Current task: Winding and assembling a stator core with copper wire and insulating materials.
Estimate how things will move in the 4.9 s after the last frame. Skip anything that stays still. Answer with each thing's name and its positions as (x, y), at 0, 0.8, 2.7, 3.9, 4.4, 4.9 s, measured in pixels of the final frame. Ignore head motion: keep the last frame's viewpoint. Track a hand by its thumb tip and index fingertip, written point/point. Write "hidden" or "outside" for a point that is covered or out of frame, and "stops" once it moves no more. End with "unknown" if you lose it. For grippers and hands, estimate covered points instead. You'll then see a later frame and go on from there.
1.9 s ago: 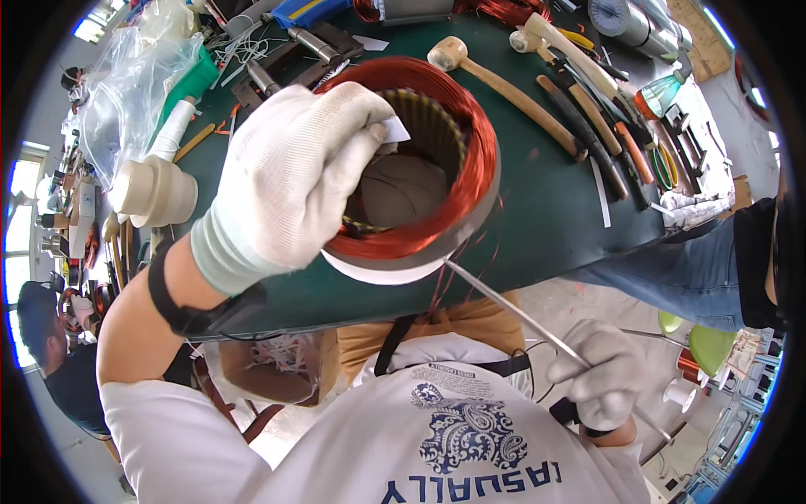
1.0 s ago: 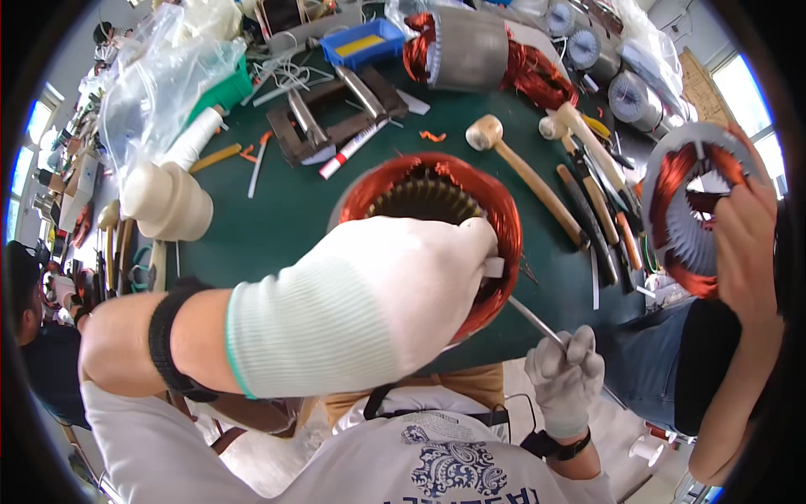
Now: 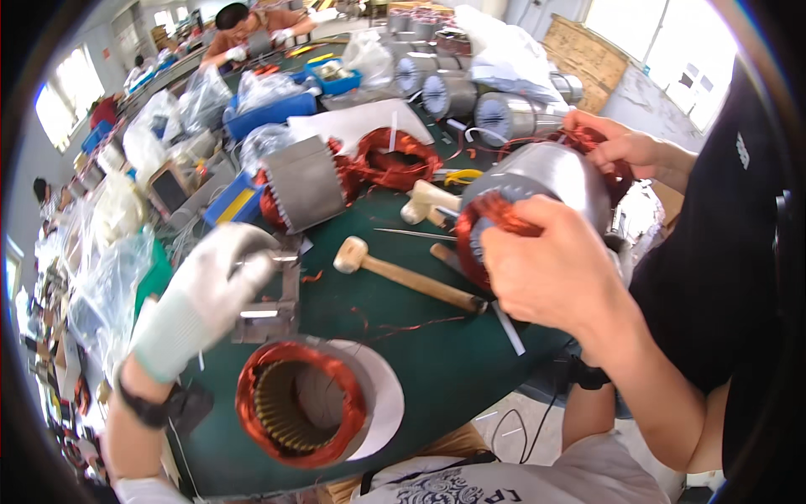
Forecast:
dark metal roller stand: (268, 300) (213, 232) (213, 232) (228, 347) (254, 335) (258, 317)
partly wound gray stator with red mark: (535, 202) (463, 121) (226, 273) (225, 273) (232, 266) (227, 249)
loose copper coil bundle: (602, 161) (602, 161) (372, 200) (402, 274) (408, 283) (417, 265)
mallet with plain wooden handle: (409, 278) hidden hidden (358, 245) (363, 228) (385, 227)
left hand: (269, 265)/(272, 251) (346, 110)/(406, 106) (163, 259)/(189, 245) (266, 350)/(210, 310) (276, 337)/(228, 326) (276, 325)/(224, 311)
right hand: (518, 206)/(534, 216) (474, 139)/(484, 146) (151, 227)/(146, 212) (400, 269)/(390, 269) (262, 175)/(262, 174) (335, 78)/(333, 72)

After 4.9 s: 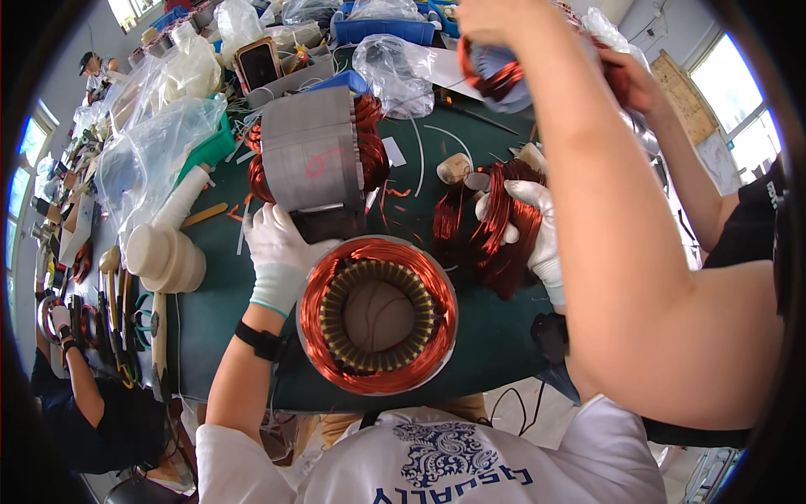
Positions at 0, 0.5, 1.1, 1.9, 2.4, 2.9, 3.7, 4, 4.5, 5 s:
stator with full copper winding and yellow slot liners: (378, 315) (378, 315) (378, 315) (378, 315) (372, 319) (360, 326) (373, 327) (363, 332) (361, 333) (387, 309)
dark metal roller stand: (330, 223) (303, 194) (298, 165) stops
partly wound gray stator with red mark: (312, 149) (289, 130) (285, 105) stops
loose copper coil bundle: (489, 224) (471, 154) (433, 161) (438, 128) stops
flat stick wrapped in black tape: hidden hidden hidden hidden (541, 280) (538, 253) (539, 257) (528, 260) (527, 271) hidden
mallet with plain wooden handle: (469, 179) (485, 220) (475, 170) (481, 161) (485, 155) stops
left hand: (334, 240)/(282, 212) (311, 213)/(264, 185) (307, 185)/(258, 158) (268, 219)/(251, 190) (369, 391)/(362, 330) (380, 389)/(353, 352) (349, 358)/(359, 326) (356, 377)/(349, 365) (370, 412)/(332, 364) (285, 366)/(258, 331)
right hand: (468, 27)/(467, 21) (468, 117)/(447, 119) (400, 201)/(405, 192) (440, 176)/(442, 139) (486, 372)/(472, 362) (553, 282)/(560, 261) (551, 287)/(558, 266) (533, 305)/(544, 279) (536, 336)/(532, 308) (487, 362)/(487, 265)

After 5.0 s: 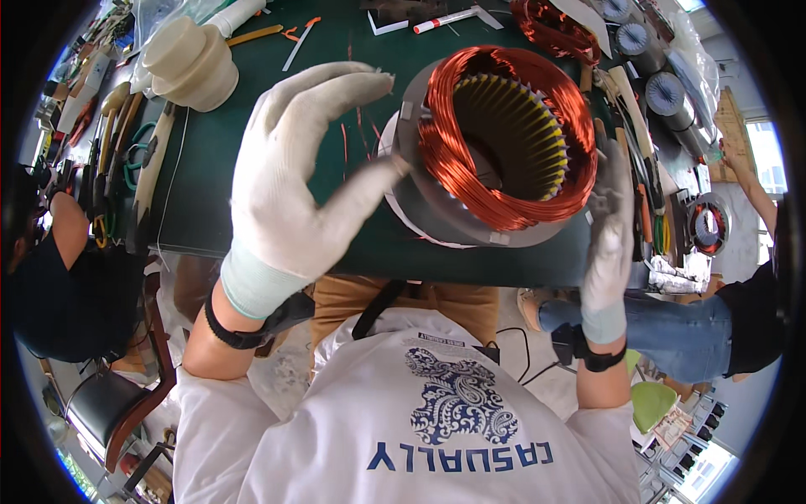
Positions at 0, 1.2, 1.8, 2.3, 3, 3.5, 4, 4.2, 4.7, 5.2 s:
stator with full copper winding and yellow slot liners: (497, 149) (541, 160) (521, 160) (525, 165) (614, 184) (614, 181) (623, 191) (624, 193) (626, 214) (635, 242)
mallet with black-taped handle: (627, 144) (627, 144) (627, 144) (609, 150) (710, 223) (660, 214) (666, 212) (656, 218) (593, 226) (583, 258)
flat stick wrapped in black tape: hidden (577, 184) (577, 184) (577, 180) hidden outside (633, 4) (639, 31) (650, 35) (677, 64)
long pale bamboo stick: hidden (634, 130) (667, 155) (670, 179) stops
black-handled scissors: (637, 209) (637, 209) (637, 209) (604, 158) (662, 209) stops
left hand: (376, 153)/(368, 83) (507, 178)/(510, 115) (500, 156)/(515, 136) (497, 140)/(509, 131) unknown
right hand: (625, 225)/(612, 145) (633, 184)/(642, 173) (643, 185)/(660, 166) (586, 180)/(608, 172) (692, 222)/(676, 195) (633, 244)/(615, 237) (610, 239)/(603, 231) (617, 224)/(595, 223) (567, 261)/(544, 259) (551, 296)/(550, 280)

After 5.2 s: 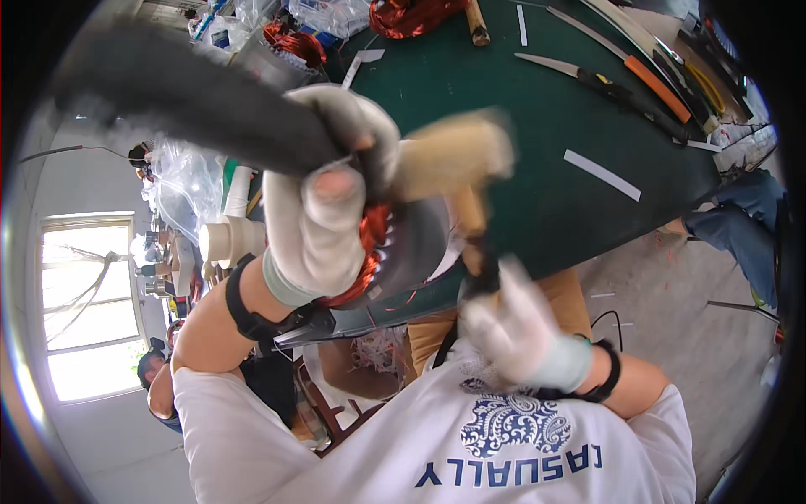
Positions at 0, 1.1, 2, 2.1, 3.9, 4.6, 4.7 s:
stator with full copper winding and yellow slot liners: (393, 239) (391, 207) (392, 207) (397, 210) (375, 219) (327, 212) (327, 212)
mallet with black-taped handle: (476, 246) (507, 194) (648, 156) (514, 198) (457, 218) (487, 141) (487, 141)
flat stick wrapped in black tape: (220, 111) (221, 129) (226, 142) (225, 140) (209, 137) hidden hidden
left hand: (342, 196)/(359, 122) (310, 139)/(338, 89) (309, 160)/(336, 95) (306, 181)/(340, 109) (263, 186)/(308, 107) (223, 238)/(213, 225) (233, 244)/(211, 230)
right hand: (501, 291)/(500, 272) (515, 243)/(506, 231) (591, 204)/(570, 206) (531, 259)/(532, 233) (494, 273)/(503, 223) (543, 139)/(545, 106) (547, 114)/(546, 83)

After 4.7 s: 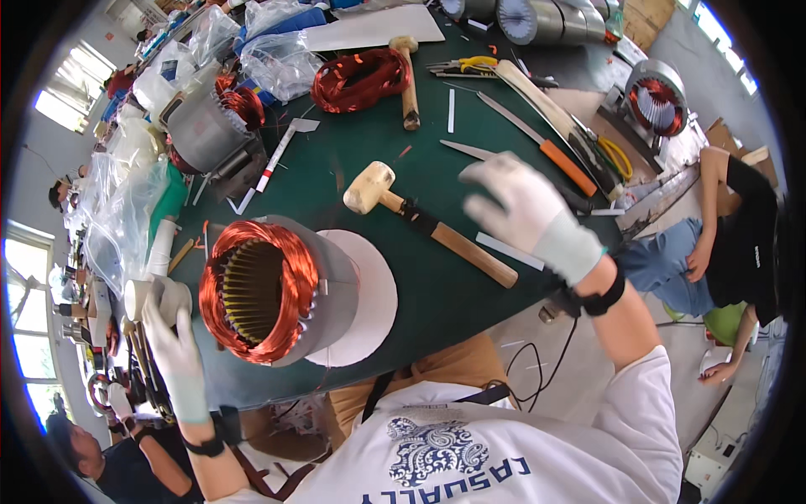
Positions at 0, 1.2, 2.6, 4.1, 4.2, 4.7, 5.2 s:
stator with full copper winding and yellow slot liners: (277, 291) (277, 291) (301, 241) (326, 254) (349, 255) (292, 270) (298, 262)
long thin metal rod: hidden hidden (525, 270) (484, 216) (515, 224) (465, 185) (465, 185)
folded white insulation strip: (241, 208) (253, 200) (356, 249) hidden hidden hidden (243, 224)
left hand: (173, 305)/(151, 286) (240, 213)/(239, 209) (297, 300)/(303, 277) (308, 281)/(309, 274) (285, 269)/(286, 262) (312, 328)/(292, 301) (325, 304)/(304, 294)
right hand: (475, 205)/(476, 176) (666, 82)/(635, 52) (558, 227)/(543, 267) (479, 168)/(455, 194) (542, 194)/(509, 199) (462, 233)/(453, 216) (480, 255)/(471, 224)

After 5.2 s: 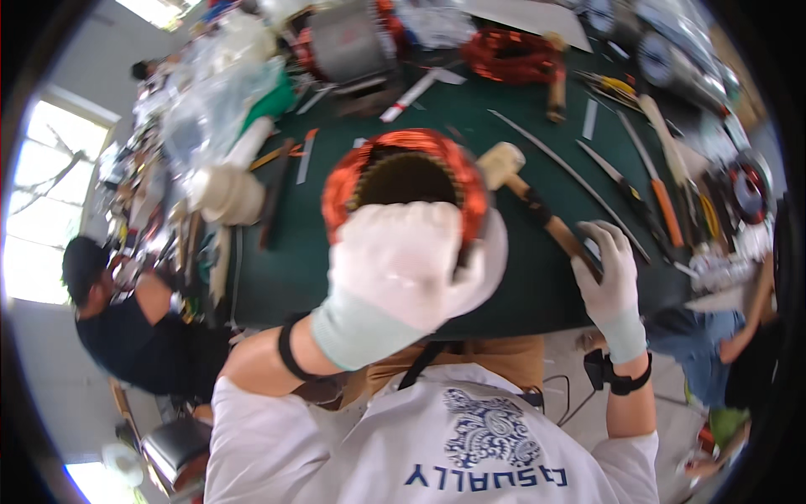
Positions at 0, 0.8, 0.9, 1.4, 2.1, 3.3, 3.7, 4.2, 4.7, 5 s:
stator with full copper winding and yellow slot liners: (405, 202) (381, 201) (381, 201) (434, 229) (432, 236) (422, 191) (432, 205) (449, 216) (461, 212) (458, 213)
mallet with black-taped handle: (539, 210) (583, 271) (580, 281) (537, 288) (501, 285) (573, 190) (491, 62) (606, 103) (389, 42) (390, 13)
flat stick wrapped in black tape: (275, 193) (258, 228) (252, 179) (444, 57) (404, 72) (589, 251) stops
left hand: (454, 248)/(442, 230) (252, 202)/(263, 196) (250, 187)/(268, 155) (526, 114)/(526, 85) (524, 214)/(535, 123) (475, 323)/(485, 288) (453, 256)/(445, 221) (447, 268)/(446, 238) (453, 282)/(455, 238) (453, 276)/(455, 240)
right hand: (583, 259)/(586, 227) (564, 297)/(552, 279) (555, 304)/(541, 295) (520, 318)/(514, 303) (477, 322)/(471, 307) (575, 213)/(590, 206) (586, 123)/(557, 39) (632, 190)/(625, 134) (486, 89)/(476, 44) (478, 70)/(444, 34)

